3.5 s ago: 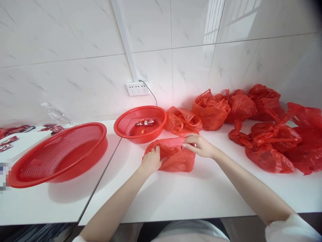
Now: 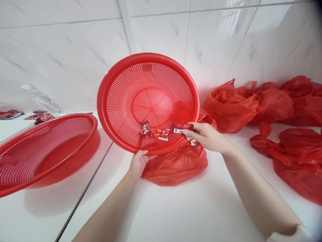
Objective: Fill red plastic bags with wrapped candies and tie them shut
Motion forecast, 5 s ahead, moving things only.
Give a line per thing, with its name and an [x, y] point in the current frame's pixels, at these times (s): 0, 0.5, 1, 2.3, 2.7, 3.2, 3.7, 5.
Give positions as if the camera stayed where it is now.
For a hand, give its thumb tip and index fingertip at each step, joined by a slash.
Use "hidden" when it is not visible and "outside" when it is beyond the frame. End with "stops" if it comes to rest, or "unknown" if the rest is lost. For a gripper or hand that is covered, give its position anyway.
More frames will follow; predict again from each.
small red colander: [149, 105] [147, 101] [146, 93] [149, 107] [129, 103] [134, 98] [138, 99] [141, 102]
white and brown wrapped candy: [179, 130] [178, 166] stops
dark maroon wrapped candy: [192, 141] [194, 142] [193, 146] [177, 159] stops
orange-red wrapped candy: [155, 134] [155, 134] [155, 134] hidden [174, 145] [162, 163] stops
orange-red wrapped candy: hidden hidden hidden hidden hidden [188, 141] [170, 135] [181, 145]
left hand: [148, 150]/[151, 141] [147, 150]/[150, 140] [148, 151]/[148, 141] [150, 150]/[154, 142] [140, 144]/[142, 139] [143, 145]/[146, 140] [145, 147]/[149, 141] [145, 147]/[150, 141]
right hand: [184, 132]/[187, 137] [186, 150]/[191, 150] [184, 142]/[185, 141] [165, 149]/[157, 145] [171, 151]/[169, 150] [179, 125]/[174, 133] [175, 138]/[168, 131] [173, 134]/[172, 139]

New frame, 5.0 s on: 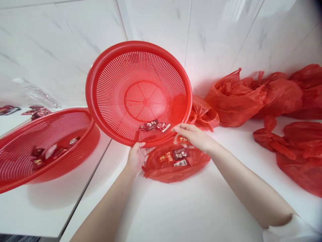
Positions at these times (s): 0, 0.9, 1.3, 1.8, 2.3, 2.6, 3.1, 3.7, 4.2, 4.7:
small red colander: [140, 95] [163, 97] [158, 96] [152, 96] [152, 95] [152, 95] [176, 97] [152, 96] [178, 97] [145, 91]
orange-red wrapped candy: [183, 140] [170, 163] stops
red and white wrapped candy: [163, 126] [169, 141] [173, 144] [176, 133] [177, 135] [184, 143] [192, 161] stops
dark brown wrapped candy: [151, 125] [151, 125] [151, 125] [151, 125] [151, 125] [151, 125] [168, 139] [176, 143] [178, 149] [179, 154]
small dark red wrapped candy: [143, 128] [143, 128] [143, 128] [143, 128] [143, 128] [143, 128] [143, 128] [143, 128] [163, 131] [181, 135]
left hand: [146, 142]/[150, 136] [154, 146]/[157, 136] [152, 145]/[153, 135] [149, 144]/[156, 140] [150, 144]/[153, 135] [150, 144]/[153, 135] [160, 151]/[162, 142] [150, 145]/[154, 136] [161, 152]/[162, 139] [146, 142]/[149, 135]
right hand: [175, 129]/[173, 133] [169, 154]/[163, 135] [174, 149]/[164, 145] [173, 132]/[168, 128] [173, 135]/[173, 130] [176, 138]/[180, 138] [169, 152]/[162, 139] [172, 141]/[170, 142] [166, 150]/[161, 138] [172, 142]/[167, 136]

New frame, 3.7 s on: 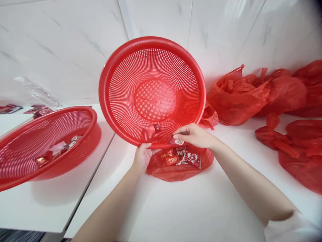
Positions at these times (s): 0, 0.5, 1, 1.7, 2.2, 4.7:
small red colander: [152, 94] [179, 94] [145, 88] [139, 79] [165, 97] [128, 114]
large red colander: [45, 146] [45, 146] [45, 146] [45, 146] [31, 153] outside
dark brown wrapped candy: [178, 141] [179, 147] [180, 152] stops
small dark red wrapped candy: [157, 128] [169, 130] [183, 132] hidden hidden hidden
left hand: [151, 143]/[155, 134] [162, 150]/[163, 137] [147, 140]/[150, 133] [135, 136]/[140, 132] [82, 136]/[90, 134] unknown
right hand: [174, 139]/[171, 140] [167, 148]/[162, 136] [173, 140]/[168, 134] [178, 121]/[175, 124] [183, 119]/[180, 120] [194, 142]/[190, 125]

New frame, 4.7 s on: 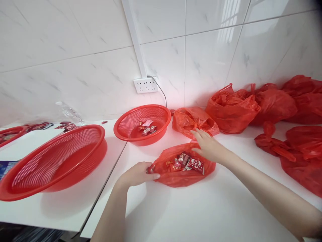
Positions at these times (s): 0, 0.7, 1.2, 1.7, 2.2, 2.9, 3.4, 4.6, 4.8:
red plastic bag: [182, 165] [179, 137] [163, 144] [183, 154] [183, 162] [170, 144] [171, 154] [184, 143] [181, 149]
right hand: [194, 148]/[190, 133] [206, 111]/[205, 105] [206, 142]/[203, 141] [194, 134]/[192, 136] [187, 133]/[181, 132] [189, 144]/[185, 144] [179, 146]/[170, 121] [206, 126]/[214, 132] [186, 135]/[185, 128]

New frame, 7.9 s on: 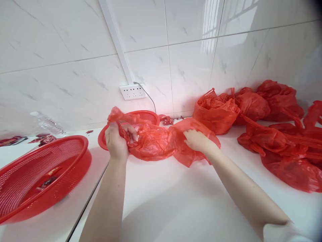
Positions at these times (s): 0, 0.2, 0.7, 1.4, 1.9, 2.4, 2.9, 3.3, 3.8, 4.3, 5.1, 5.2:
small red colander: [129, 125] [129, 125] [129, 125] [129, 125] [129, 125] [129, 125] [129, 125] [129, 125] [129, 125] [129, 125] [129, 125] [125, 134]
red plastic bag: [147, 138] [153, 139] [170, 142] [174, 147] [165, 131] [168, 143] [163, 167] [171, 158] [168, 171] [163, 163] [164, 166] [161, 167]
red plastic bag: [197, 141] [191, 135] stops
left hand: [115, 117]/[133, 123] [128, 122]/[148, 122] [161, 159]/[162, 150] [164, 149]/[165, 144] unknown
right hand: [185, 139]/[184, 141] [173, 135]/[171, 130] [188, 115]/[192, 122] [179, 142]/[180, 146] [198, 127]/[191, 121] [188, 136]/[179, 132] [186, 142]/[182, 143] [185, 144]/[182, 146] [170, 155]/[166, 160] [187, 156]/[182, 156] [163, 169]/[160, 153] [162, 168]/[160, 153]

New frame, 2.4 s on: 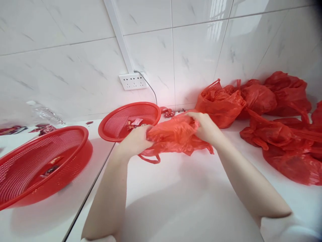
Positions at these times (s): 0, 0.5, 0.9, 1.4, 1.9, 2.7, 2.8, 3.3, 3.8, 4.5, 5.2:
small red colander: [129, 122] [129, 122] [129, 122] [129, 122] [129, 122] [129, 122] [125, 125] [133, 116] [143, 114] [143, 112] [140, 105]
red plastic bag: [170, 134] [164, 159] [172, 150] [170, 162] [163, 155] [164, 158] [162, 159] [166, 162] stops
left hand: [155, 142]/[157, 137] [157, 150]/[152, 158] [166, 173]/[170, 183] [164, 157]/[164, 158] unknown
right hand: [191, 129]/[182, 124] [188, 134]/[185, 135] [187, 136]/[184, 138] [172, 147]/[168, 152] [188, 149]/[183, 149] [163, 160]/[160, 145] [163, 159]/[161, 146] [162, 151]/[158, 146] [158, 157]/[154, 143] [165, 143]/[161, 141] [162, 141]/[163, 141]

